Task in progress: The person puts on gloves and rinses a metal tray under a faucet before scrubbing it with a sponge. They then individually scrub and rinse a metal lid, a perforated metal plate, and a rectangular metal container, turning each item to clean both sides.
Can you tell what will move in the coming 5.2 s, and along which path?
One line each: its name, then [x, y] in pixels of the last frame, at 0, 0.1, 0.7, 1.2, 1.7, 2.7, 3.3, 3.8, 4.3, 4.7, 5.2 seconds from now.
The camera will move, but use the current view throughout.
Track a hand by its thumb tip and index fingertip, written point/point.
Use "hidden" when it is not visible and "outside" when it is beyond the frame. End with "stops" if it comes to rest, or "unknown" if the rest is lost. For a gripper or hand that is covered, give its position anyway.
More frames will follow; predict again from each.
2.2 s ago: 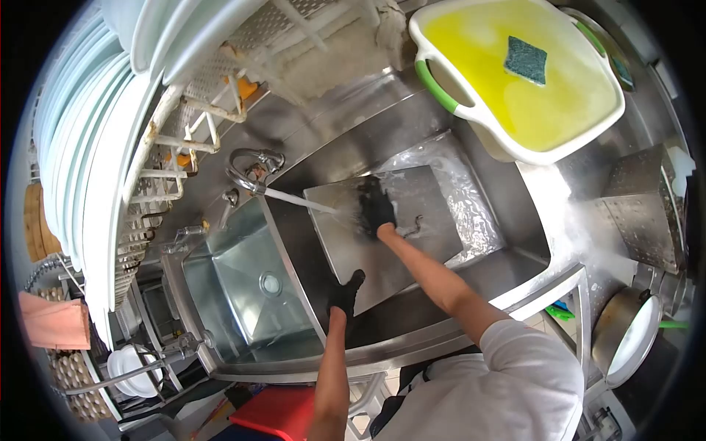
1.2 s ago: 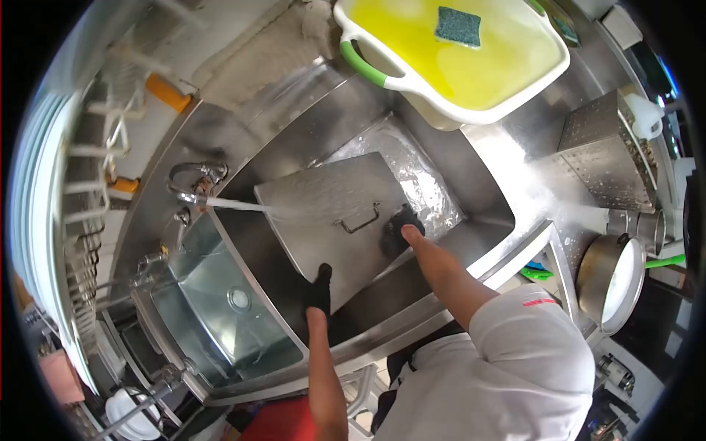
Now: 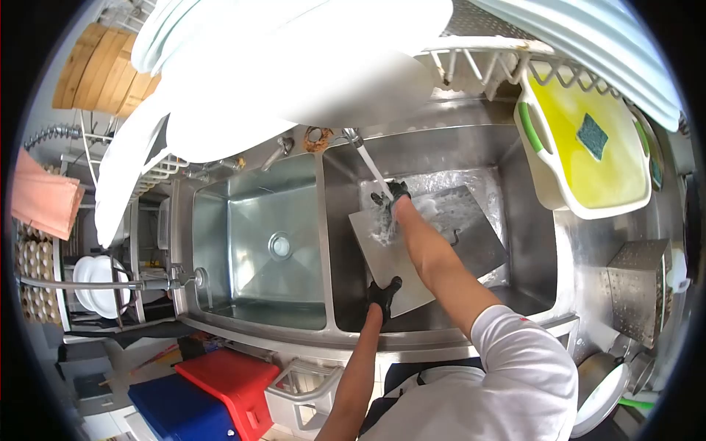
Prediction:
large metal tray with handle: [428, 247] [432, 248] [439, 254] [438, 259] [434, 231] [452, 220] [421, 227] [435, 235] [462, 249] [458, 254] [437, 241]
soapy green sponge: [386, 204] [385, 210] [398, 227] [518, 256] [498, 261] [439, 251] [582, 268] [588, 269] stops
left hand: [400, 279]/[390, 273] [401, 278]/[391, 272] [401, 277]/[390, 275] [376, 270]/[374, 278] [364, 250]/[357, 249] [435, 293]/[432, 271] [439, 282]/[427, 259] [474, 290]/[463, 277] [405, 249]/[401, 253] [374, 243]/[381, 253] [360, 230]/[363, 232]
right hand: [391, 177]/[382, 181] [395, 182]/[385, 183] [402, 207]/[394, 215] [509, 237]/[506, 240] [505, 238]/[502, 247] [439, 255]/[438, 249] [575, 261]/[594, 255] [439, 247]/[449, 240] [499, 254]/[499, 243] [520, 263]/[516, 255] [510, 239]/[511, 252]

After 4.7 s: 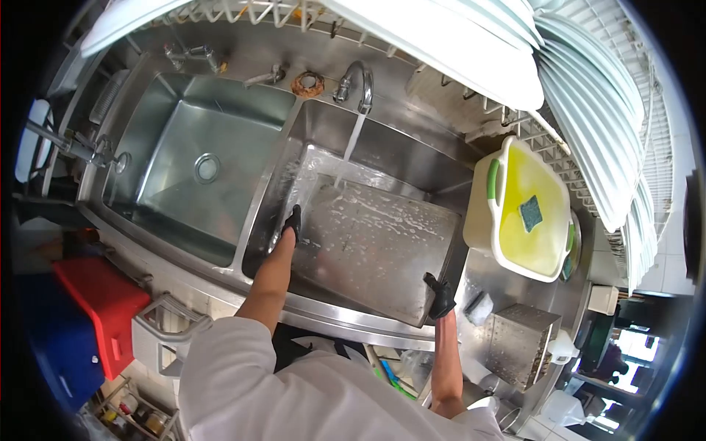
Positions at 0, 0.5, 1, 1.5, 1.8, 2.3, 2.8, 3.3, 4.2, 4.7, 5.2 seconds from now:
large metal tray with handle: [375, 247] [354, 227] [325, 238] [323, 254] [317, 258] [345, 286] [374, 331] [386, 356] [412, 362] [410, 360] [406, 357]
left hand: [300, 205]/[299, 217] [304, 186]/[301, 189] [300, 209]/[290, 207] [286, 227]/[280, 224] [274, 244]/[278, 238] [287, 252]/[293, 238] [367, 299]/[364, 278] [399, 313]/[395, 299] [444, 301]/[443, 295] [329, 235]/[323, 228] [368, 236]/[371, 237]
right hand: [431, 276]/[428, 269] [420, 256]/[417, 267] [386, 252]/[382, 256] [397, 270]/[398, 270] [402, 277]/[401, 278] [423, 345]/[419, 346] [380, 414]/[372, 409] [367, 428]/[366, 423] [387, 420]/[384, 415] [396, 423]/[394, 414] [358, 428]/[364, 421]

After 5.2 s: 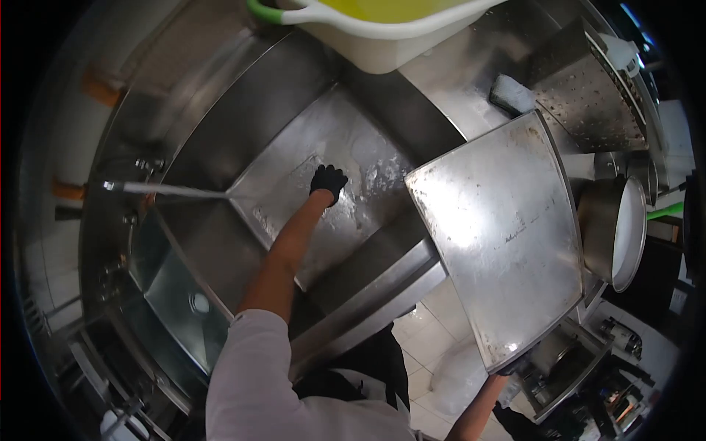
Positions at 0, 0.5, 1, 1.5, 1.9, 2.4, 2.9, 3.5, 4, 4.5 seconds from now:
small flat metal lid with raised lip: [300, 204] [311, 223] [305, 244] [285, 251] [312, 355] [517, 294] [516, 225] [512, 221] stops
left hand: [335, 183]/[340, 179] [318, 189]/[306, 174] [296, 220]/[290, 209] [290, 263]/[282, 241] [324, 406]/[307, 396] [489, 364]/[494, 365] [493, 305]/[498, 301] [493, 314]/[501, 304] [580, 269]/[593, 250] [639, 130]/[653, 105]
right hand: [528, 346]/[530, 330] [468, 392]/[461, 387] [459, 394]/[453, 389] [446, 409]/[444, 402] [426, 411]/[421, 409] [441, 409]/[435, 403] [407, 414]/[403, 411] [471, 398]/[469, 392] [484, 363]/[486, 355] [435, 405]/[427, 404]

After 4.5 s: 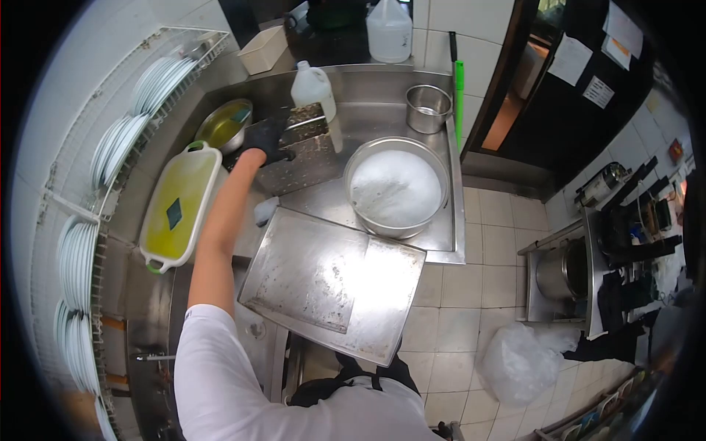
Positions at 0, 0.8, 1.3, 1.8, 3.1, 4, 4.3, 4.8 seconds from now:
soapy green sponge: [266, 211] [266, 211] [266, 211] [266, 211] [266, 211] [255, 189] [273, 191] [392, 182]
perforated rectangular metal container: [296, 149] [284, 157] [202, 243] [197, 339] [228, 349] [231, 354] [247, 342] [251, 351]
left hand: [289, 153]/[286, 121] [289, 179]/[272, 143] [188, 284]/[152, 252] [189, 356]/[172, 342] [239, 346]/[227, 357] [236, 362]/[238, 367] [241, 362]/[247, 367] [238, 369]/[252, 359]
right hand: [446, 414]/[443, 418] [447, 397]/[444, 396] [448, 393]/[445, 394] [432, 412]/[434, 405] [317, 277]/[320, 263] [246, 193]/[249, 180] [268, 207]/[267, 185] [383, 187]/[392, 165]

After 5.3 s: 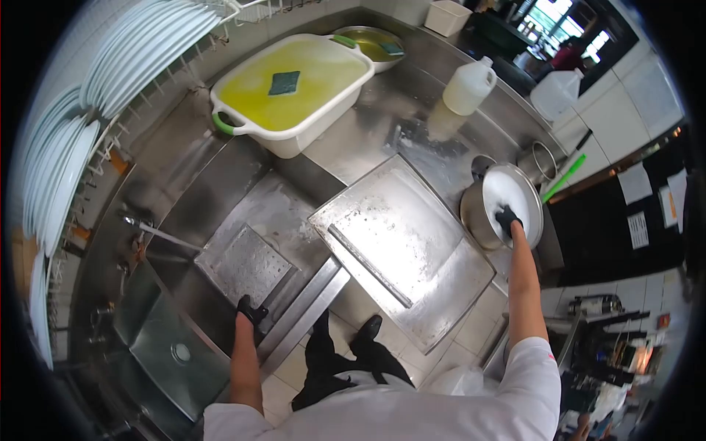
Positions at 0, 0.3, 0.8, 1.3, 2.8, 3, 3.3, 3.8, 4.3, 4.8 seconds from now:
soapy green sponge: [501, 213] [498, 211] [516, 219] [409, 235] [247, 242] [257, 262] [280, 242] [259, 234] [228, 254] [228, 243]
perforated rectangular metal container: [247, 267] [258, 263] [262, 249] [270, 246] [273, 254] [269, 252] [264, 247] [244, 247] [244, 241] [248, 245]
left hand: [247, 293]/[259, 300] [257, 284]/[269, 286] [243, 282]/[256, 283] [225, 249]/[242, 251] [254, 288]/[252, 288] [252, 271]/[260, 269] [235, 258]/[239, 252] [214, 254]/[218, 253] [213, 252]/[219, 252] [218, 263]/[238, 260]
right hand: [494, 222]/[492, 207] [491, 212]/[488, 207] [513, 210]/[507, 204] [399, 242]/[401, 220] [242, 247]/[239, 241] [250, 261]/[249, 254] [270, 227]/[271, 227] [254, 230]/[253, 221] [224, 260]/[216, 245] [218, 246]/[216, 230]

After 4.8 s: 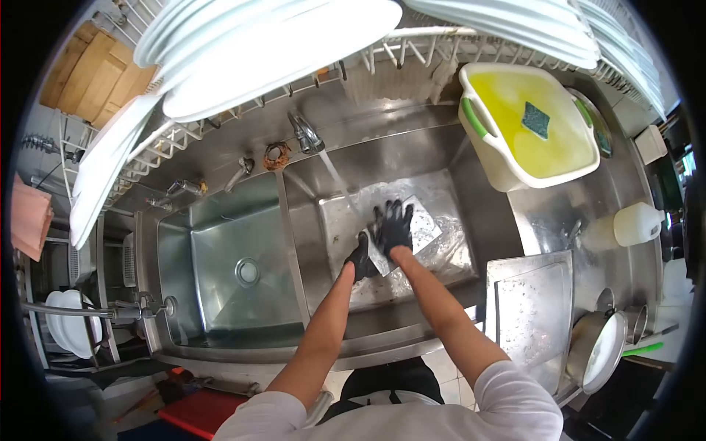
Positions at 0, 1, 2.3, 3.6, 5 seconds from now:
soapy green sponge: [388, 224] [431, 268] [419, 245] [393, 230] [419, 233]
perforated rectangular metal container: [400, 235] [422, 230] [379, 229] [379, 226] [385, 226]
left hand: [362, 233]/[378, 240] [419, 239]/[421, 234] [365, 256]/[365, 262] [384, 264]/[363, 261] [349, 259]/[351, 266]
right hand: [378, 221]/[385, 203] [414, 248]/[418, 239] [435, 227]/[432, 231] [391, 232]/[392, 226] [412, 228]/[425, 219]

